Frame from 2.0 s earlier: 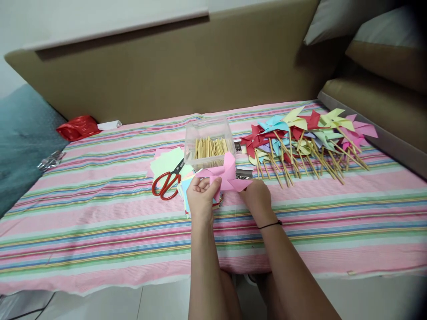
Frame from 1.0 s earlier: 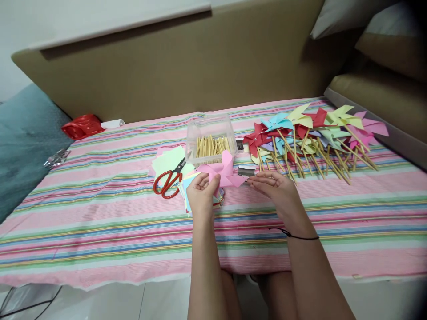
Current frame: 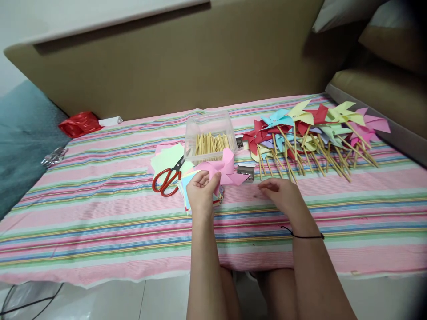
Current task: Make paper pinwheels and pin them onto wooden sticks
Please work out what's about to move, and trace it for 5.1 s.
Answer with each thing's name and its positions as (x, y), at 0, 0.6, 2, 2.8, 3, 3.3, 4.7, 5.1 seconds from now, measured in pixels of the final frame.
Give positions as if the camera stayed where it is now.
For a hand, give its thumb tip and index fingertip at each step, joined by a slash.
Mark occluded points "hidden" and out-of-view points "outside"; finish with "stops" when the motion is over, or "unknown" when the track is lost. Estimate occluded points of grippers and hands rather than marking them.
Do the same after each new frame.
pink paper pinwheel: (223, 172) (226, 173) (231, 176) (232, 174) (232, 174) (232, 174) (229, 173) (236, 175)
small metal thumbtack: (255, 196) hidden hidden hidden hidden hidden (228, 174) (234, 178)
left hand: (222, 173)/(212, 175) (226, 173)/(214, 175) (234, 175)/(228, 177) (235, 176)/(228, 177) (235, 177)/(229, 178) (237, 176)/(227, 174) (229, 174)/(211, 168) (236, 177)/(220, 168)
right hand: (262, 190)/(257, 189) (252, 188)/(254, 192) (240, 177)/(239, 181) (237, 177)/(237, 180) (238, 177)/(238, 180) (238, 176)/(238, 178) (240, 174)/(251, 158) (237, 178)/(250, 159)

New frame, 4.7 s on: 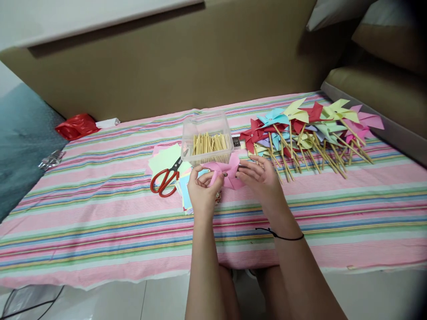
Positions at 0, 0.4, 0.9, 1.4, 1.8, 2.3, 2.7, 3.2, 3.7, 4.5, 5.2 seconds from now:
pink paper pinwheel: (225, 172) (233, 175) (234, 176) (198, 172) (176, 180) (181, 179) (199, 181) (203, 184) (192, 188) (191, 202) (192, 201)
wooden stick: hidden hidden hidden hidden hidden (202, 125) (226, 177) (220, 183) (216, 193) (214, 198) (214, 197)
small metal thumbtack: (225, 173) (232, 177) (234, 178) hidden hidden hidden hidden hidden hidden hidden hidden
left hand: (226, 173)/(208, 168) (232, 176)/(217, 168) (237, 181)/(221, 170) (193, 173)/(181, 171) (167, 179)/(161, 177) (174, 181)/(164, 175) (190, 180)/(179, 170) (195, 183)/(190, 168) (193, 184)/(186, 171) (187, 175)/(187, 183) (185, 180)/(187, 178)
right hand: (236, 173)/(247, 158) (234, 178)/(247, 158) (234, 180)/(247, 160) (235, 153)/(237, 145) (200, 146)/(201, 145) (206, 137)/(204, 131) (224, 182)/(219, 180) (235, 190)/(227, 203) (236, 196)/(231, 209) (232, 202)/(228, 211) (232, 203)/(219, 205)

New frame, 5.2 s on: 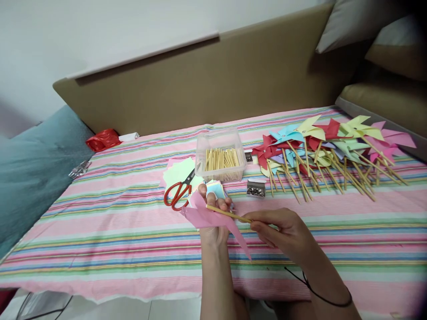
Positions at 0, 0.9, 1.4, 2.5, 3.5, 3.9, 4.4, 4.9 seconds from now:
pink paper pinwheel: (209, 218) (213, 224) (231, 186) (234, 176) (247, 156) (327, 104) (340, 121) (334, 123)
wooden stick: (231, 215) (232, 220) (241, 209) (250, 199) (256, 182) (327, 140) (365, 142) hidden
small metal thumbtack: hidden hidden hidden (233, 174) (248, 156) (330, 103) hidden hidden
left hand: (203, 197)/(204, 194) (208, 202)/(205, 196) (225, 186)/(207, 181) (235, 184)/(213, 177) (262, 184)/(263, 187) (266, 184)/(264, 183) (266, 188)/(264, 185) (255, 211)/(260, 206)
right hand: (250, 224)/(236, 224) (246, 224)/(240, 233) (247, 222)/(244, 225) (256, 209)/(252, 209) (257, 199)/(252, 201) (324, 153)/(319, 154) (377, 143)/(368, 151) (303, 207)/(296, 207)

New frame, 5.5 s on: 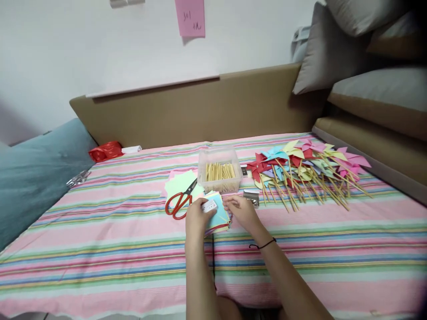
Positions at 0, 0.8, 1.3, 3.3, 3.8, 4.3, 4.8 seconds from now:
light blue paper square: (216, 212) (212, 212) (232, 213) (252, 199) (249, 196) (245, 205) (242, 204)
small white sheet of glue dots: (209, 205) (197, 207) (200, 208) (212, 205) stops
left hand: (215, 211)/(210, 204) (202, 203)/(198, 203) (206, 204)/(202, 205) (234, 191)/(245, 194) (245, 193)/(245, 191) (240, 200)/(242, 200) (240, 199)/(239, 205)
right hand: (227, 203)/(224, 203) (223, 209)/(222, 199) (240, 207)/(241, 195) (268, 198)/(264, 203) (264, 199)/(259, 195) (256, 207)/(254, 212) (246, 205)/(251, 205)

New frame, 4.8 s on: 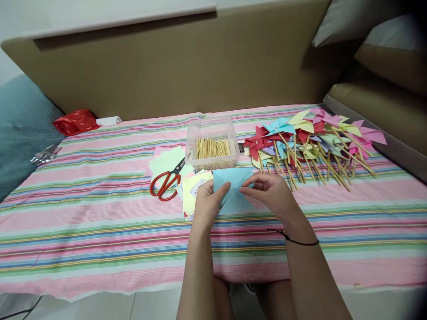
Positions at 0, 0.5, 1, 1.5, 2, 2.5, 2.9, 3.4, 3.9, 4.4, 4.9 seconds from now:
light blue paper square: (234, 190) (233, 184) (235, 180) (235, 182) (238, 182) (237, 183) (237, 183) (237, 183) (238, 183) (240, 185) (243, 189)
left hand: (232, 182)/(231, 188) (229, 177)/(229, 178) (232, 174)/(232, 172) (236, 181)/(231, 175) (238, 180)/(234, 177) (239, 182)/(232, 176) (238, 180)/(233, 177) (239, 183)/(232, 177) (240, 184)/(233, 177) (231, 176)/(225, 175) (235, 176)/(239, 180)
right hand: (239, 189)/(244, 188) (246, 176)/(244, 174) (246, 176)/(243, 174) (242, 179)/(249, 160) (242, 180)/(253, 161) (242, 179)/(251, 162) (242, 179)/(252, 162) (240, 181)/(251, 162) stops

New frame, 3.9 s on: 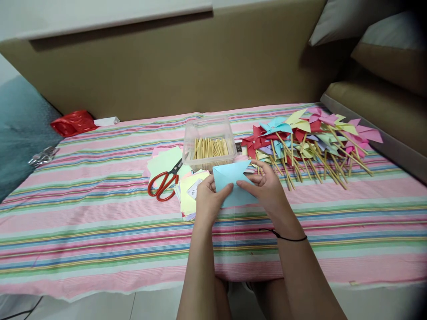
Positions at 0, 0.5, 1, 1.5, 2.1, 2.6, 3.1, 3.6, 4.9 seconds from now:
left hand: (236, 184)/(230, 177) (227, 176)/(222, 175) (231, 177)/(236, 180) (240, 184)/(231, 179) (235, 180)/(225, 179) (236, 181)/(224, 179) (236, 181)/(223, 179) (222, 173)/(220, 173) (240, 181)/(234, 184)

